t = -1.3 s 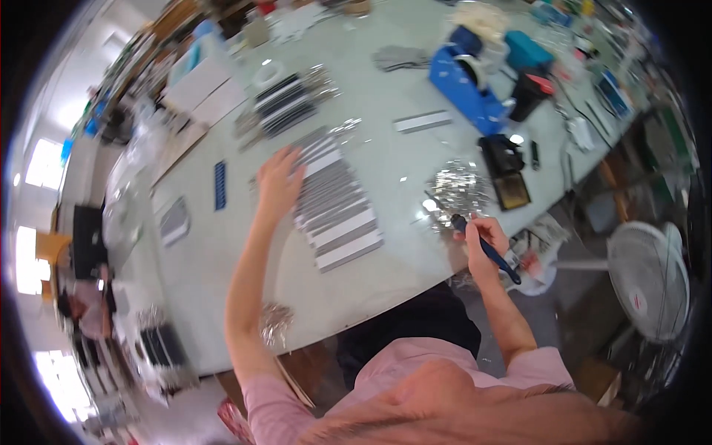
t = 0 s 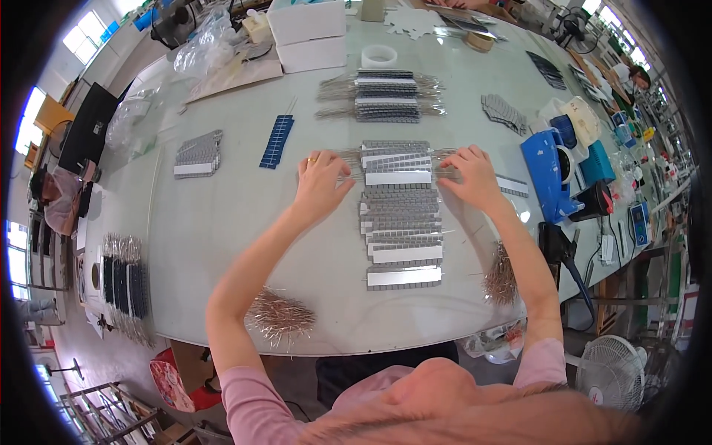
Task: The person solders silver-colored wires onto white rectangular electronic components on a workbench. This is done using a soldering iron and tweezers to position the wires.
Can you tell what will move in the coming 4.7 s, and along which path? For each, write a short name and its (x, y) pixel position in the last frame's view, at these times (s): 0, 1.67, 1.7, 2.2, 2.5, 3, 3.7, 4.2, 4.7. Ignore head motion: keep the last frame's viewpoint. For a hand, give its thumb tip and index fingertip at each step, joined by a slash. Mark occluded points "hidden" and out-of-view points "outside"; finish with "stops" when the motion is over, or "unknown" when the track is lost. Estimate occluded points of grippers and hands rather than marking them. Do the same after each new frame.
bunch of white-gray strips with silver wires: (397, 164) (397, 164) (398, 164) (397, 162) (397, 164) (393, 161) (396, 153) (396, 149) (394, 141)
left hand: (349, 185)/(345, 175) (349, 178)/(346, 173) (349, 179)/(347, 173) (386, 163)/(384, 144) (384, 159)/(384, 143) (384, 154)/(383, 140) (386, 165)/(386, 136) (384, 162)/(385, 131) (382, 154)/(384, 124)
right hand: (444, 182)/(446, 169) (441, 176)/(443, 163) (441, 175)/(443, 163) (438, 171)/(445, 166) (432, 170)/(439, 158) (405, 178)/(407, 157) (408, 169)/(408, 144) (411, 164)/(407, 142) (411, 151)/(405, 131)

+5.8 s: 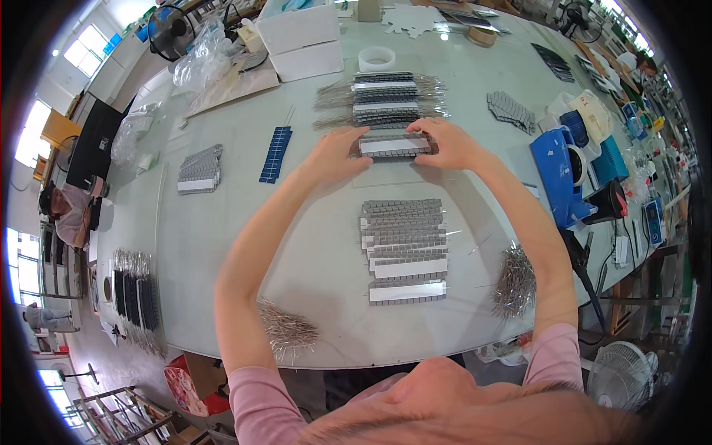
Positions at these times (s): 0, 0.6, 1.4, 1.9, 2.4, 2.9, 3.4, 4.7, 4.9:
left hand: (368, 162)/(365, 128) (372, 164)/(369, 127) (377, 165)/(377, 126) (383, 166)/(379, 127) (383, 166)/(374, 112) (380, 161)/(374, 113) (381, 161)/(378, 116) (383, 161)/(386, 122) (380, 161)/(384, 123)
right hand: (420, 162)/(412, 133) (398, 163)/(399, 138) (403, 166)/(405, 137) (407, 166)/(408, 138) (407, 157)/(410, 131) (401, 157)/(401, 134) (400, 152)/(403, 134) (408, 155)/(394, 130) (409, 155)/(397, 131)

